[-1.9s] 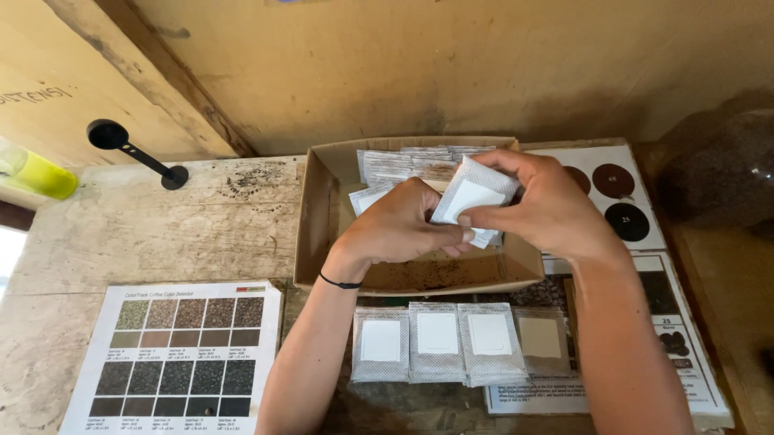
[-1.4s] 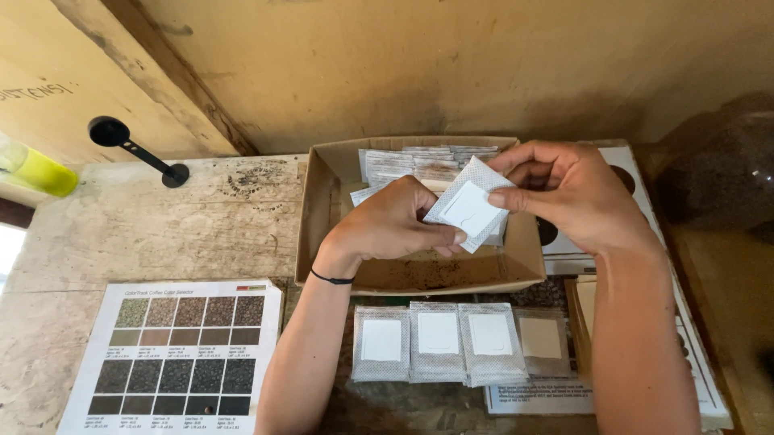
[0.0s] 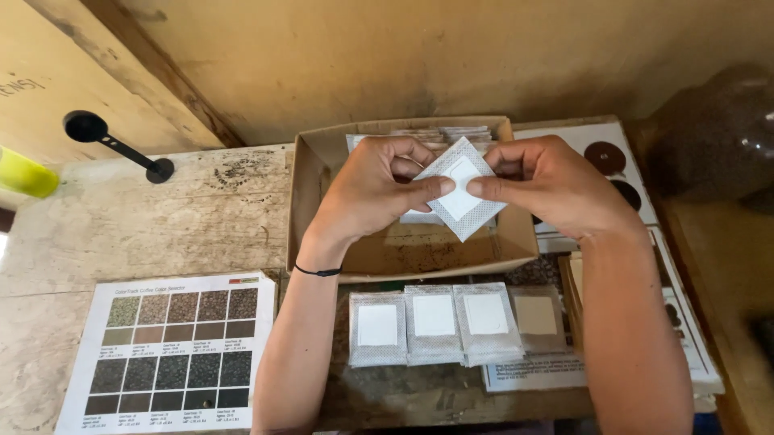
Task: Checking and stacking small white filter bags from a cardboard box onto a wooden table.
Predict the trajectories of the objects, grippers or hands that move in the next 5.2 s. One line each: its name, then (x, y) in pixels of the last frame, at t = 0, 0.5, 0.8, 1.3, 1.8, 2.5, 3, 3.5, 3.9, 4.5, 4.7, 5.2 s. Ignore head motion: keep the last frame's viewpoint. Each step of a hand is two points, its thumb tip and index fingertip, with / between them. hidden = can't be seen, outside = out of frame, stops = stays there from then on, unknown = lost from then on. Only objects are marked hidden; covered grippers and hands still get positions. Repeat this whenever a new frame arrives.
white filter bag: (463, 188) (545, 271) (557, 304) (547, 313) (545, 310) (542, 309) (538, 318) stops
white filter bag: hidden hidden (427, 200) (427, 200) (427, 200) (427, 200) (427, 200) (427, 196) (426, 198) (446, 170) (456, 177) (467, 187)
left hand: (450, 189)/(443, 176) (537, 254)/(526, 239) (562, 283)/(574, 284) (537, 361)/(554, 351) (528, 351)/(545, 346) (532, 356)/(538, 355) (405, 200)/(404, 195) (412, 199)/(413, 194) (414, 187)/(412, 185) (429, 189)/(435, 182) (448, 203)/(450, 201) (471, 215)/(469, 219)
right hand: (463, 181)/(473, 189) (557, 282)/(557, 277) (584, 323)/(605, 310) (565, 334)/(570, 333) (562, 357)/(559, 340) (557, 357)/(549, 341) (486, 211)/(479, 209) (458, 195)/(455, 198) (445, 207)/(451, 188) (475, 155)/(475, 129) (474, 157)/(474, 133) (473, 168)/(466, 148)

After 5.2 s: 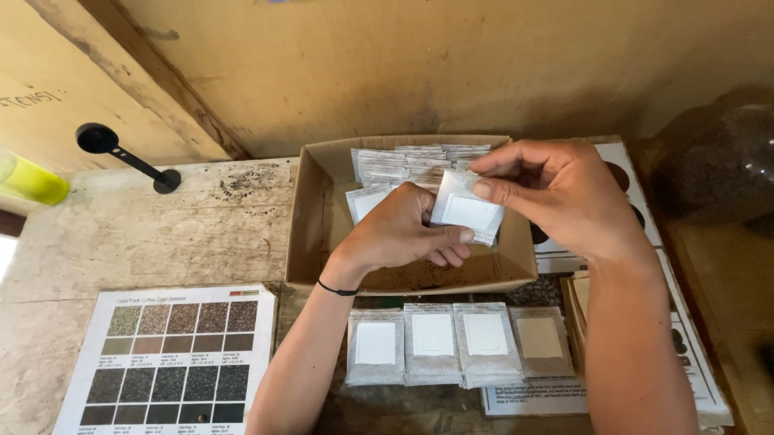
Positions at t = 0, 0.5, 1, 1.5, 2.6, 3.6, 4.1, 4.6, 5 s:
white filter bag: (469, 208) (474, 206) (471, 211) (479, 219) (467, 186) (485, 194) (476, 160) (479, 157) (481, 164)
left hand: (472, 236)/(471, 239) (472, 243)/(472, 246) (468, 248)/(468, 249) (476, 255)/(470, 265) (442, 196)/(434, 213) (459, 207)/(455, 212) (452, 183)/(452, 191) (453, 180)/(450, 195) (456, 184)/(459, 194)
right hand: (475, 190)/(468, 170) (481, 203)/(472, 172) (490, 200)/(478, 170) (459, 208)/(455, 175) (461, 217)/(464, 185) (474, 160)/(479, 154) (487, 172)/(498, 145) (483, 182)/(492, 144) (490, 169)/(491, 161)

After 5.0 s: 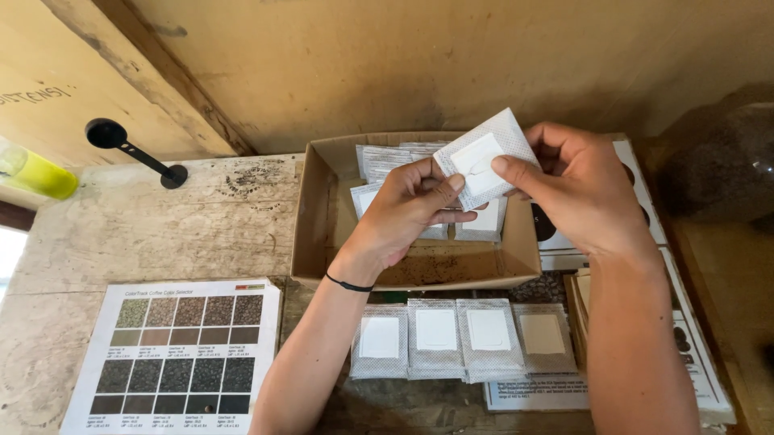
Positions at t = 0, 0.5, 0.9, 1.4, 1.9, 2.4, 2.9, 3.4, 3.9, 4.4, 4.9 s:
white filter bag: (486, 160) (494, 171) (490, 177) (519, 245) (561, 318) (543, 330) (539, 326) (541, 325) (540, 333) stops
left hand: (462, 179)/(464, 189) (467, 186)/(449, 200) (474, 187)/(425, 205) (512, 251)/(507, 256) (588, 354)/(578, 297) (547, 375)/(559, 368) (541, 377)/(553, 375) (538, 370)/(544, 374) (454, 231)/(449, 230) (420, 233)/(422, 215) (428, 220)/(429, 218)
right hand: (495, 164)/(496, 156) (492, 173)/(496, 158) (484, 177)/(487, 167) (528, 254)/(529, 239) (601, 339)/(616, 315) (574, 348)/(593, 335) (571, 364)/(565, 358) (565, 375)/(564, 368) (541, 254)/(524, 238) (479, 217)/(480, 193) (489, 210)/(475, 191)

